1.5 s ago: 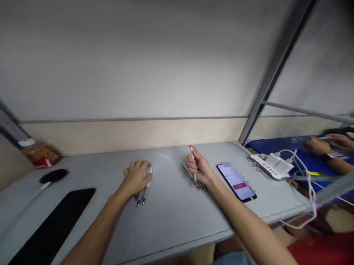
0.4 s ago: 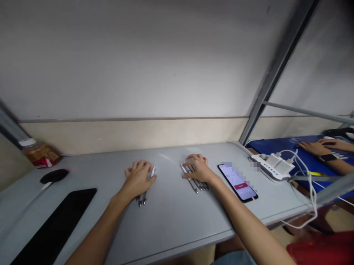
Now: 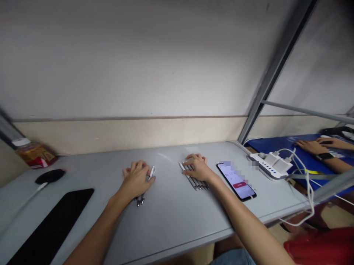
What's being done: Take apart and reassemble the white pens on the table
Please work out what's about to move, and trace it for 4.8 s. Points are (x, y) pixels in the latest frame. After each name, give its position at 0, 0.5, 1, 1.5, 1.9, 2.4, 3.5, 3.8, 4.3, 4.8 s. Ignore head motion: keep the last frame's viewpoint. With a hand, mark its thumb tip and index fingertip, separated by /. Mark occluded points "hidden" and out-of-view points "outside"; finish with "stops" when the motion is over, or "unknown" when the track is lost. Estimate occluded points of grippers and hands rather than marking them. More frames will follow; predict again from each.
white pen: (149, 179) (164, 174) (167, 171) (166, 170) (161, 165) (162, 165) (164, 166) (165, 166) (169, 168) (171, 170)
left hand: (154, 177)/(148, 177) (166, 177)/(163, 179) (165, 173)/(167, 174) (158, 173)/(162, 178) (157, 167)/(157, 173) (158, 167)/(158, 173) (159, 169)/(159, 173) (162, 170)/(161, 172) (164, 173)/(165, 174) (165, 173)/(166, 173)
right hand: (184, 173)/(183, 167) (176, 175)/(173, 163) (179, 166)/(180, 179) (178, 168)/(180, 175) (177, 177)/(178, 163) (185, 171)/(184, 163) (185, 174)/(183, 169) (183, 164)/(182, 158) (180, 169)/(179, 170) (179, 170)/(177, 167)

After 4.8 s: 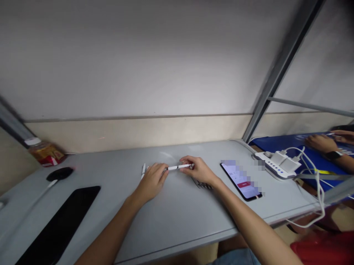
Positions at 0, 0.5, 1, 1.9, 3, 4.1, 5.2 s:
white pen: (174, 168) (172, 168) (177, 164) (170, 168) (170, 170) (196, 165) (184, 169)
left hand: (168, 172)/(170, 171) (168, 171)/(171, 172) (164, 169)/(169, 167) (167, 170)/(169, 172) (167, 171)/(168, 174) (148, 169)/(146, 164) (151, 170)/(147, 169)
right hand: (182, 169)/(180, 165) (187, 167)/(182, 167) (191, 162)/(186, 161) (184, 166)/(184, 170) (181, 172)/(179, 168) (195, 150)/(195, 146) (177, 158)/(176, 158)

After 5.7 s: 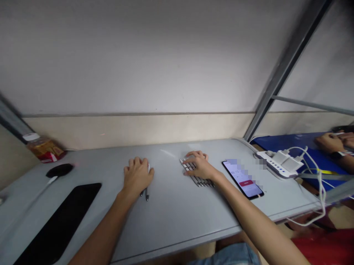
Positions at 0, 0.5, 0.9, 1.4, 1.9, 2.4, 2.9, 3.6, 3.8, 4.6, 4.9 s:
white pen: (148, 184) (149, 181) (175, 172) (175, 165) (172, 165) (174, 165) (175, 167) (179, 161) (177, 162) (174, 166) (173, 165)
left hand: (152, 168)/(148, 168) (154, 172)/(154, 170) (176, 174)/(174, 172) (169, 169)/(169, 171) (166, 167)/(166, 172) (169, 169)/(170, 168) (169, 168)/(168, 173) (166, 165)/(170, 164) (166, 166)/(170, 166) (168, 168)/(170, 169) (168, 168)/(169, 169)
right hand: (184, 175)/(183, 165) (185, 169)/(183, 161) (177, 173)/(174, 166) (183, 160)/(186, 172) (181, 164)/(179, 164) (183, 167)/(181, 161) (183, 169)/(179, 168) (192, 158)/(187, 157) (190, 160)/(184, 158) (183, 166)/(180, 162) (184, 168)/(183, 166)

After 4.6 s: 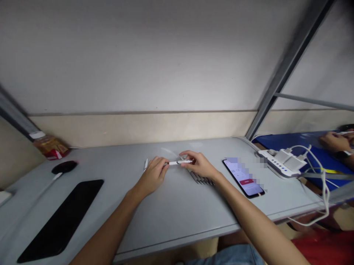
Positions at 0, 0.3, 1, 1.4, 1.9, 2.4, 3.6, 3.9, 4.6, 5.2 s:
white pen: (174, 163) (173, 162) (173, 162) (172, 163) (171, 163) (197, 158) (178, 163) (184, 167) (187, 170) (187, 170)
white pen: (145, 165) (145, 165) (145, 165) (145, 165) (145, 165) (145, 165) (145, 165) (143, 176) (158, 165) (174, 163)
left hand: (168, 165)/(170, 166) (168, 165)/(169, 166) (168, 165)/(170, 167) (168, 165)/(170, 168) (161, 166)/(164, 171) (160, 159)/(158, 158) (148, 167)/(147, 164) (148, 167)/(147, 164) (158, 165)/(159, 162) (172, 166)/(173, 165)
right hand: (182, 163)/(181, 160) (184, 166)/(183, 163) (185, 160)/(185, 167) (184, 161)/(185, 167) (181, 164)/(180, 168) (195, 145)/(192, 141) (179, 166)/(173, 161) (184, 168)/(181, 163) (183, 162)/(183, 159) (183, 158)/(185, 165)

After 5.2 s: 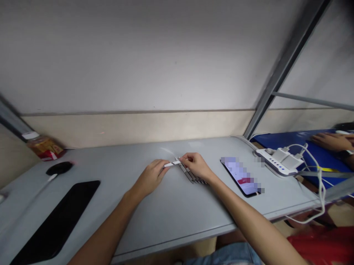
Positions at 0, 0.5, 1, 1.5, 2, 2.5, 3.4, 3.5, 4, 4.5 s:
left hand: (169, 167)/(171, 166) (168, 165)/(167, 169) (165, 167)/(165, 172) (166, 167)/(168, 168) (167, 167)/(167, 169) (167, 166)/(166, 174) (168, 168)/(168, 171) (168, 169)/(168, 172) (166, 167)/(167, 168) (166, 166)/(168, 169)
right hand: (180, 159)/(182, 166) (180, 157)/(183, 169) (180, 161)/(180, 164) (180, 162)/(179, 158) (181, 165)/(179, 161) (185, 163)/(181, 163) (182, 164)/(177, 161) (181, 165)/(177, 162) (182, 166)/(181, 160) (183, 161)/(183, 164)

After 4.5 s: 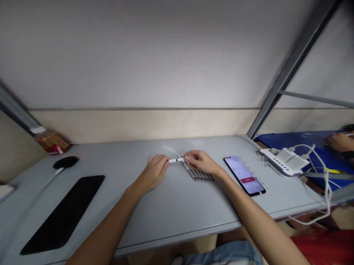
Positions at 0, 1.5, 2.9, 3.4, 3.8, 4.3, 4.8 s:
white pen: (173, 160) (172, 162) (200, 156) (185, 159) (178, 163) (181, 164) (181, 164)
left hand: (169, 163)/(170, 166) (164, 164)/(165, 171) (165, 161)/(165, 165) stops
right hand: (186, 159)/(186, 162) (183, 162)/(180, 161) (200, 142)/(197, 137) (184, 155)/(178, 149) (180, 167)/(176, 161) (181, 167)/(181, 157) (181, 168)/(185, 153)

